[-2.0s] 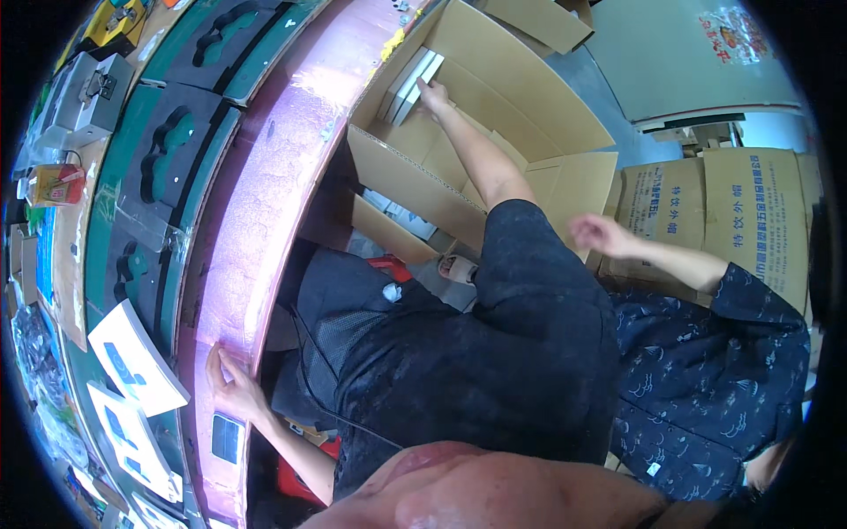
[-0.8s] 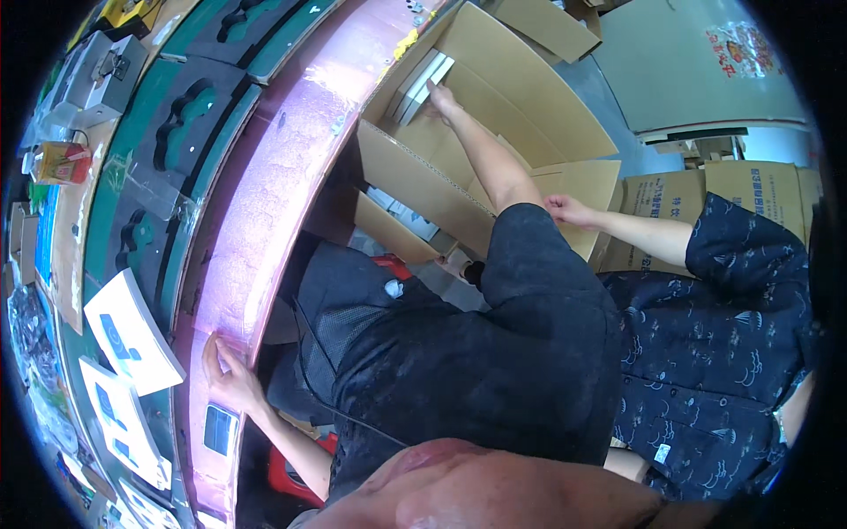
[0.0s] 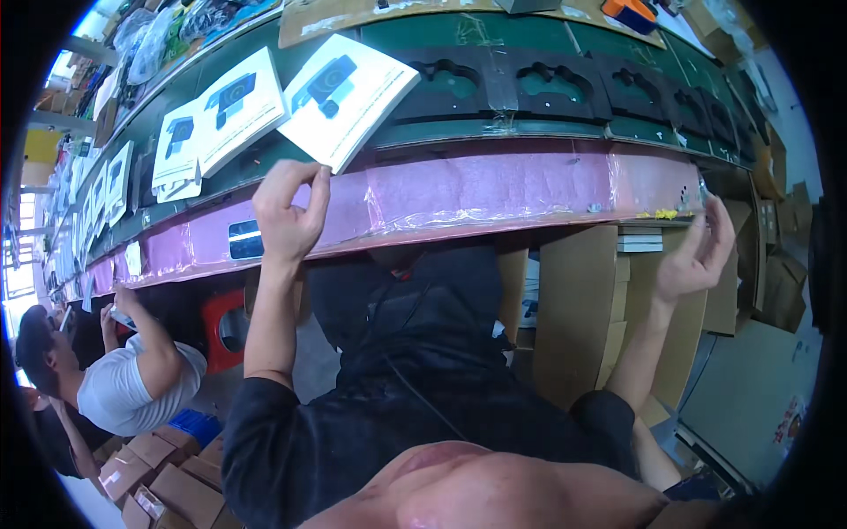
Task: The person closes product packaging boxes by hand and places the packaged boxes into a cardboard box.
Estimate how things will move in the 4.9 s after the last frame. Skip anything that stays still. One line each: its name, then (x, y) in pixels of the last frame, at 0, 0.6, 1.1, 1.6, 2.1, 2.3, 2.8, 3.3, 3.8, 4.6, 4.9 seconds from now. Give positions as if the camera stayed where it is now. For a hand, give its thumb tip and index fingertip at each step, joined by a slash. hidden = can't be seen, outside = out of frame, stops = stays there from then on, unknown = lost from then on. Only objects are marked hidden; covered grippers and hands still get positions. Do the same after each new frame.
white wireless charger box: (641, 247) (641, 247) (641, 247) (641, 247) (641, 247) (641, 247) (641, 247) (641, 247) (651, 291) (661, 308) (657, 322)
white wireless charger box: (347, 99) (378, 105) (593, 159) (711, 272) (696, 269) (690, 271) (617, 290) (593, 287) (595, 273) (605, 281) (605, 290)
left hand: (327, 172)/(325, 169) (383, 168)/(373, 128) (410, 199)/(421, 172) (397, 216)/(399, 199) (395, 216)/(397, 201) (396, 217)/(397, 201) (400, 219)/(399, 205) (396, 216)/(391, 206) stops
right hand: (703, 214)/(718, 200) (389, 152)/(403, 99) (667, 211)/(659, 179) (733, 300)/(730, 288) (720, 297)/(717, 286) (713, 294)/(710, 284) (629, 284)/(630, 287) (595, 277)/(624, 266) (606, 263)/(625, 261) (615, 266)/(628, 271) (614, 282)/(626, 286)

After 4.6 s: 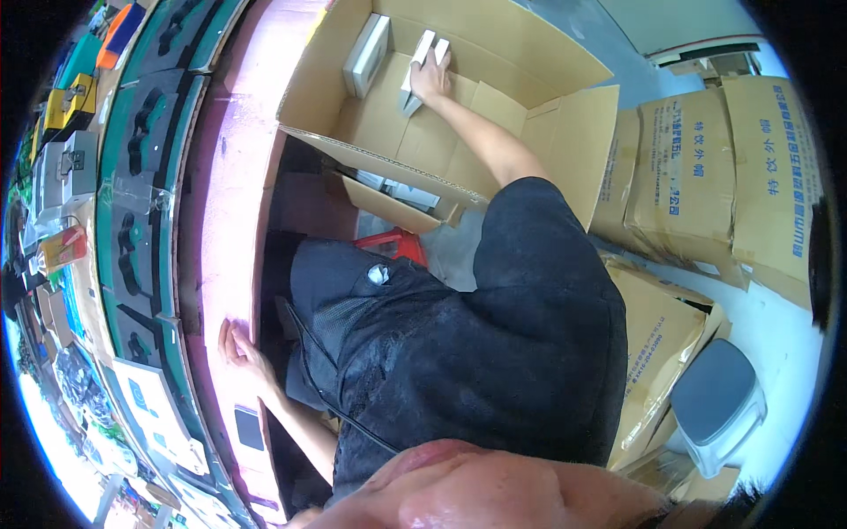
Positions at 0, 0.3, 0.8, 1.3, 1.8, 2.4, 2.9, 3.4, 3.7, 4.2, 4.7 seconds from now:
white wireless charger box: (416, 66) (430, 78) (416, 68) (410, 65) (411, 61) (375, 60) (387, 65) (389, 46) (379, 51) (377, 52) (363, 64)
white wireless charger box: (427, 77) (440, 81) (420, 77) (424, 73) (414, 70) (391, 62) (405, 65) (404, 52) (388, 58) (386, 54) (380, 59)
white wireless charger box: (372, 56) (372, 56) (372, 56) (372, 56) (372, 56) (366, 58) (379, 61) (380, 43) (367, 48) (366, 51) (350, 64)
right hand: (412, 61)/(430, 45) (432, 68)/(448, 53) (397, 64)/(420, 45) (376, 68)/(424, 46) (390, 57)/(414, 33) (359, 54)/(385, 29) (383, 63)/(413, 34) (385, 54)/(413, 38) (346, 89)/(384, 63) (358, 81)/(391, 48) (362, 91)/(388, 46)

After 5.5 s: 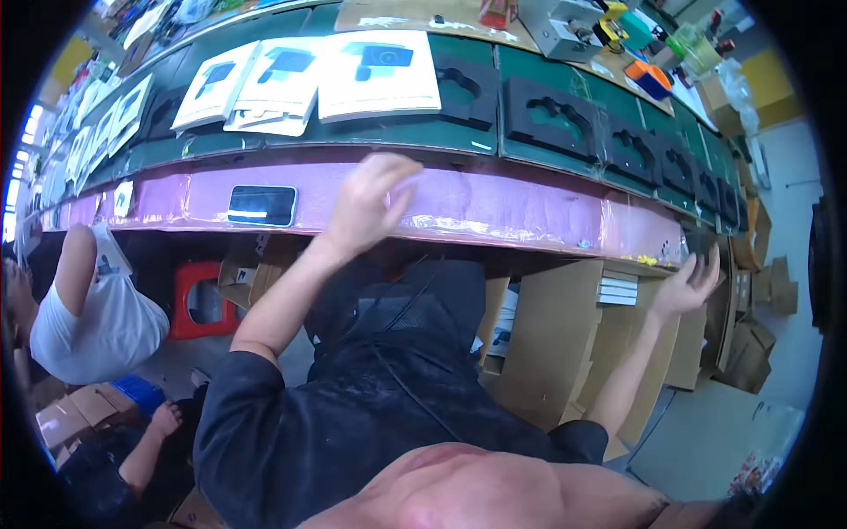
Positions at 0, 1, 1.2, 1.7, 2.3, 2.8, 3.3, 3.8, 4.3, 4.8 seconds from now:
white wireless charger box: (377, 74) (423, 49) (450, 89) (450, 146) (581, 226) (649, 288) (688, 315) (620, 363) (580, 329) (581, 328)
left hand: (411, 186)/(414, 169) (389, 121)/(405, 117) (389, 188)/(397, 196) (380, 119)/(388, 114) (508, 230)/(527, 218) (495, 234)/(521, 227) (482, 226)/(499, 220) (407, 198)/(414, 184) (391, 204)/(393, 192) (390, 202)/(389, 192)
right hand: (693, 252)/(715, 249) (455, 108)/(491, 66) (481, 113)/(489, 88) (559, 125)/(569, 104) (647, 244)/(583, 201) (681, 326)/(673, 295) (665, 339)/(684, 323) (630, 352)/(625, 353) (588, 320)/(584, 323) (575, 316)/(580, 322)

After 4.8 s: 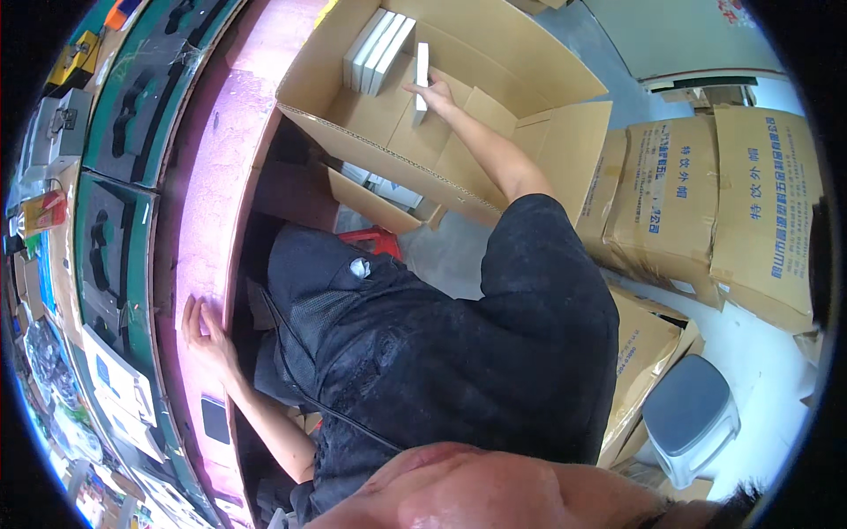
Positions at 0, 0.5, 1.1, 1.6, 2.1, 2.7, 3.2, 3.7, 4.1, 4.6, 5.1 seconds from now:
white wireless charger box: (421, 83) (419, 84) (404, 78) (439, 92) (437, 86) (390, 69) (391, 61) (388, 65) (380, 65) (352, 91) (352, 91)
white wireless charger box: (116, 374) (116, 374) (116, 374) (116, 374) (116, 374) (116, 374) (116, 374) (116, 374) (116, 374) (116, 374) (97, 344)
left hand: (203, 306)/(198, 299) (203, 304)/(199, 298) (204, 307)/(200, 301) (205, 311)/(201, 304) (206, 311)/(201, 304) (206, 315)/(201, 309) (205, 315)/(201, 309) (206, 318)/(201, 312) (204, 320)/(199, 314) (159, 367)/(141, 366) (119, 390)/(103, 383)
right hand: (402, 88)/(418, 80) (399, 86)/(419, 79) (384, 89)/(402, 93) (453, 82)/(456, 76) (455, 66)/(454, 62) (418, 54)/(400, 51) (385, 56)/(389, 57) (383, 57)/(393, 58) (385, 53)/(406, 56) outside (105, 258)/(93, 256)

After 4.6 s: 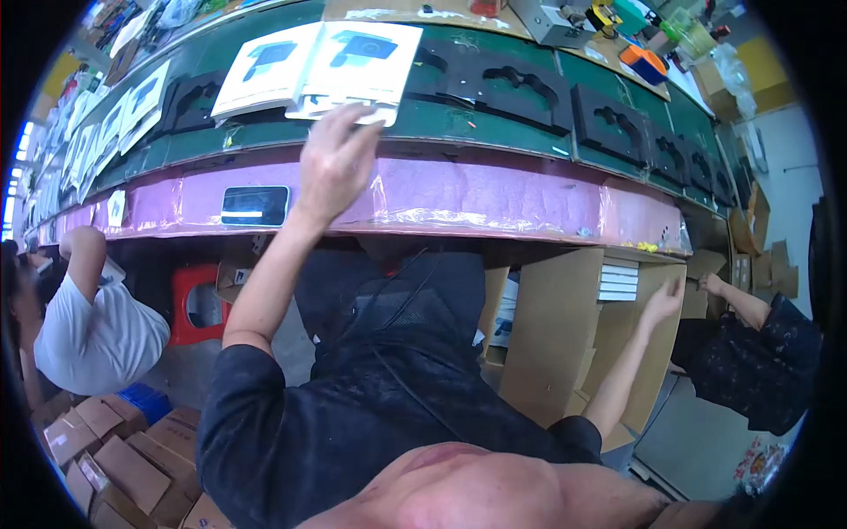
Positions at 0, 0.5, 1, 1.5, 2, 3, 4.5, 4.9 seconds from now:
white wireless charger box: (360, 69) (351, 53) (434, 174) (431, 135) (423, 155) (415, 161) (402, 162) (417, 160)
left hand: (373, 148)/(381, 126) (335, 83)/(349, 62) (348, 146)/(377, 143) (366, 136)/(364, 109) (384, 146)/(379, 114) (336, 146)/(364, 123) (353, 146)/(370, 126) (361, 143)/(380, 132)
right hand: (668, 276)/(680, 274) (529, 119)/(525, 98) (477, 158)/(438, 138) (454, 190)/(473, 151) (477, 143)/(477, 127) (480, 150)/(470, 127) (453, 148)/(449, 132) (458, 149)/(451, 134)

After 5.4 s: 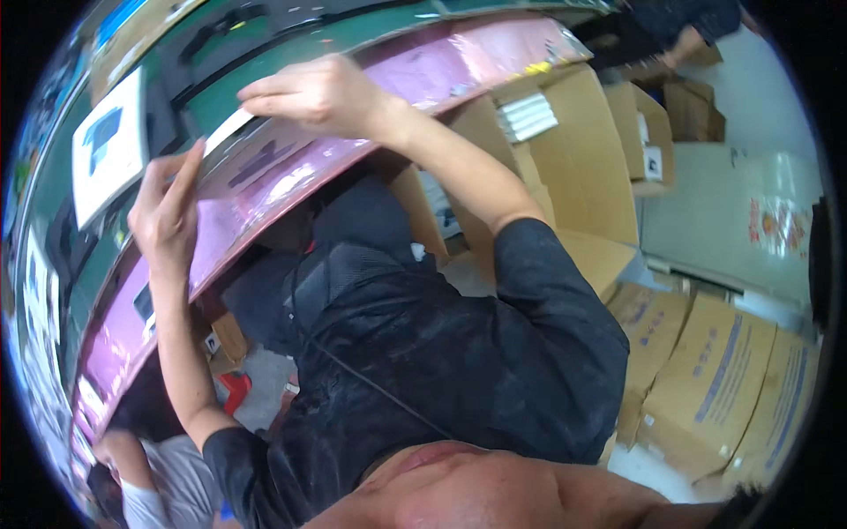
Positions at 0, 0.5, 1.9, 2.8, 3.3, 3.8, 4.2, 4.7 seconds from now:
white wireless charger box: (251, 148) (247, 149) (246, 151) (243, 156) (240, 156) (228, 166) (221, 172) (213, 184)
left hand: (187, 177)/(203, 140) (205, 163)/(202, 146) (211, 163)/(208, 145) (202, 164)/(202, 147) (200, 175)/(201, 151) (178, 196)/(181, 171) (172, 202)/(173, 178) (171, 217)/(172, 195)
right hand: (281, 102)/(248, 108) (287, 100)/(275, 85) (286, 101)/(275, 89) (302, 81)/(271, 88) (283, 100)/(270, 90) (280, 108)/(268, 100) (275, 120)/(260, 110) (255, 144)/(244, 134)

